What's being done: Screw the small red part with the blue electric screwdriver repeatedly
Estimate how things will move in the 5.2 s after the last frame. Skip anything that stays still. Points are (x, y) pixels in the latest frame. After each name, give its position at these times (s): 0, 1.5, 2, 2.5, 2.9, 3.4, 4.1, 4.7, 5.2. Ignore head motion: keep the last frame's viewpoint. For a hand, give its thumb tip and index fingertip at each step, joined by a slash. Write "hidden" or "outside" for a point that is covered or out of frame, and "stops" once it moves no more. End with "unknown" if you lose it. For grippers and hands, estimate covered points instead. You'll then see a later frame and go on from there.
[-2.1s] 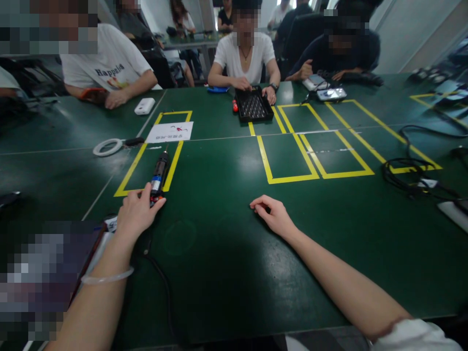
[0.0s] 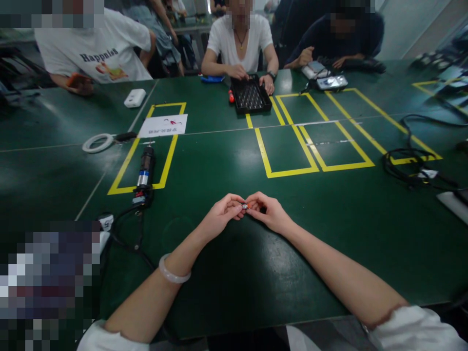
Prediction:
blue and black electric screwdriver: (145, 173) hidden (163, 172) (235, 176) (244, 176) (243, 174) (157, 173) (137, 171) (136, 174)
small red part: (244, 207) (243, 208) (244, 206) (251, 198) (249, 200) (246, 200) (156, 196) (141, 193) (179, 184)
right hand: (247, 211)/(245, 205) (246, 211)/(245, 206) (247, 209)/(245, 204) (254, 201)/(253, 196) (255, 198)/(253, 200) (259, 197)/(255, 195) (257, 199)/(252, 200) stops

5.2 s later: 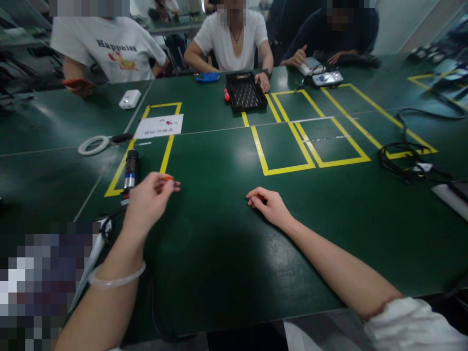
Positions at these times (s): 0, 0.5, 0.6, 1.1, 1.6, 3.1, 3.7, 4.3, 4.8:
blue and black electric screwdriver: (130, 174) (130, 174) (130, 174) (130, 174) (130, 174) (203, 175) (235, 176) stops
small red part: (175, 184) (240, 209) (240, 207) (241, 206) (241, 205) (244, 201) (247, 198) (246, 198) (238, 200)
left hand: (175, 183)/(174, 181) (239, 205)/(244, 192) (237, 202)/(242, 196) (242, 210)/(241, 204) (241, 208)/(240, 204) (218, 202)/(204, 182) (247, 210)/(236, 184) (247, 209)/(237, 183) (243, 200)/(233, 177)
right hand: (253, 198)/(247, 199) (241, 214)/(239, 208) (242, 213)/(240, 206) (243, 209)/(244, 204) (244, 209)/(243, 204) (248, 204)/(247, 199) (251, 201)/(252, 199) (256, 200)/(246, 195) (257, 200)/(250, 190)

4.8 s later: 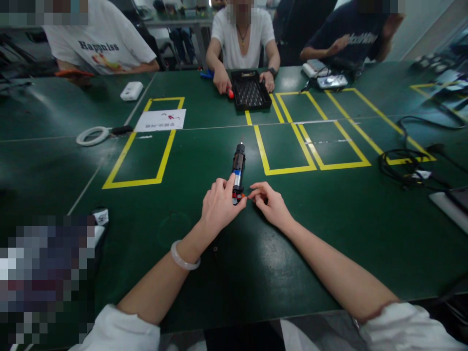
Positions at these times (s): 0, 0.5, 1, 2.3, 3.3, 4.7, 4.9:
blue and black electric screwdriver: (238, 173) (178, 171) (134, 164) (134, 167) (134, 167) (133, 167) (137, 167)
small red part: (238, 198) (175, 195) hidden (209, 180) (241, 204) stops
left hand: (243, 199)/(235, 175) (183, 193)/(170, 178) (145, 185)/(131, 175) (206, 181)/(209, 175) (242, 205)/(241, 203) (149, 191)/(136, 181) (151, 191)/(137, 180)
right hand: (257, 199)/(251, 189) (255, 199)/(249, 190) (254, 198)/(248, 191) (252, 200)/(246, 194) (243, 208)/(241, 201) stops

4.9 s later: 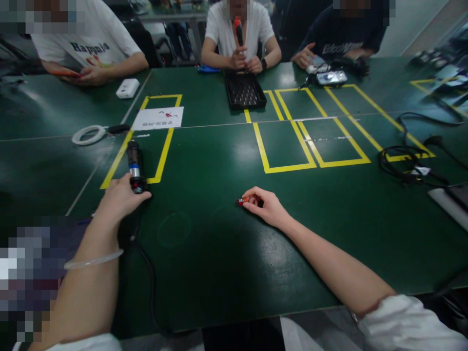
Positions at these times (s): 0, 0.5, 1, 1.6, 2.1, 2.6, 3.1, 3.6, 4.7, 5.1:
blue and black electric screwdriver: (135, 167) (209, 170) (240, 175) (240, 174) (193, 169) (130, 164) (131, 162) (129, 168) stops
small red part: (240, 201) (242, 199) (246, 197) (243, 197) (191, 193) (131, 185) (132, 178) (238, 198) (242, 201) (242, 204)
left hand: (150, 191)/(135, 179) (217, 199)/(208, 175) (244, 208)/(240, 180) (246, 200)/(237, 176) (198, 192)/(187, 172) (142, 184)/(124, 173) (146, 176)/(135, 178) (240, 201)/(242, 192) (242, 203)/(242, 203) (243, 208)/(241, 204)
right hand: (244, 205)/(243, 200) (246, 203)/(245, 197) (249, 201)/(247, 198) (257, 198)/(245, 195) (255, 197)/(246, 196) (252, 199)/(244, 198) (252, 199)/(244, 199) (247, 205)/(242, 197) stops

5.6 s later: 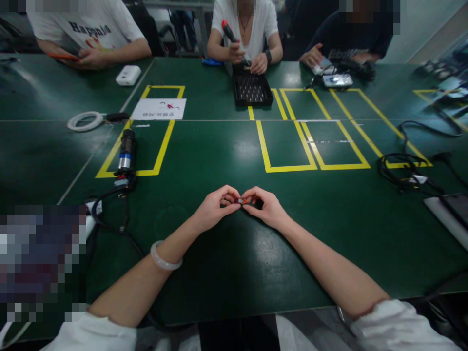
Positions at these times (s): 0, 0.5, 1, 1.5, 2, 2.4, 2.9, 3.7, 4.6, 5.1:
blue and black electric screwdriver: (127, 157) (127, 157) (127, 157) (127, 157) (126, 157) (161, 160) (235, 169) (240, 171) (192, 166) (136, 157)
small red part: (240, 201) (241, 201) (241, 202) (241, 201) (240, 200) (242, 197) (245, 195) (244, 194) (189, 190) (134, 179)
left hand: (241, 206)/(239, 200) (243, 202)/(238, 201) (241, 202)/(241, 200) (224, 188)/(225, 182) (140, 182)/(125, 171) (174, 187)/(161, 172) (237, 204)/(231, 177) (248, 200)/(238, 174) (197, 190)/(187, 169) (146, 178)/(130, 164)
right hand: (244, 206)/(242, 200) (243, 206)/(242, 203) (242, 207)/(243, 202) (243, 207)/(244, 201) (244, 206)/(243, 201) (245, 202)/(244, 198) (248, 199)/(248, 195) (254, 199)/(245, 194) stops

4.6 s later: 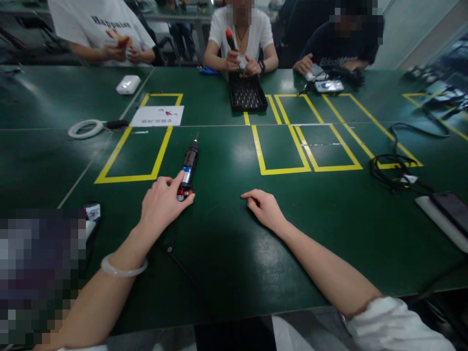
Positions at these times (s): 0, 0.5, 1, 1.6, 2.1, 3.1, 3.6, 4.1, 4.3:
blue and black electric screwdriver: (188, 171) (135, 162) (133, 162) (133, 163) (133, 163) (133, 163) (133, 161) (149, 166) (187, 170)
small red part: (186, 194) (132, 184) (128, 180) (237, 206) (237, 202) stops
left hand: (194, 194)/(184, 173) (144, 182)/(129, 169) (142, 178)/(132, 178) (239, 202)/(244, 190) (240, 206)/(237, 202) (237, 204)/(236, 200) (149, 184)/(128, 174) (168, 192)/(153, 180) (198, 198)/(186, 180)
right hand: (250, 200)/(241, 199) (249, 199)/(241, 199) (248, 200)/(240, 200) (239, 209)/(236, 203) stops

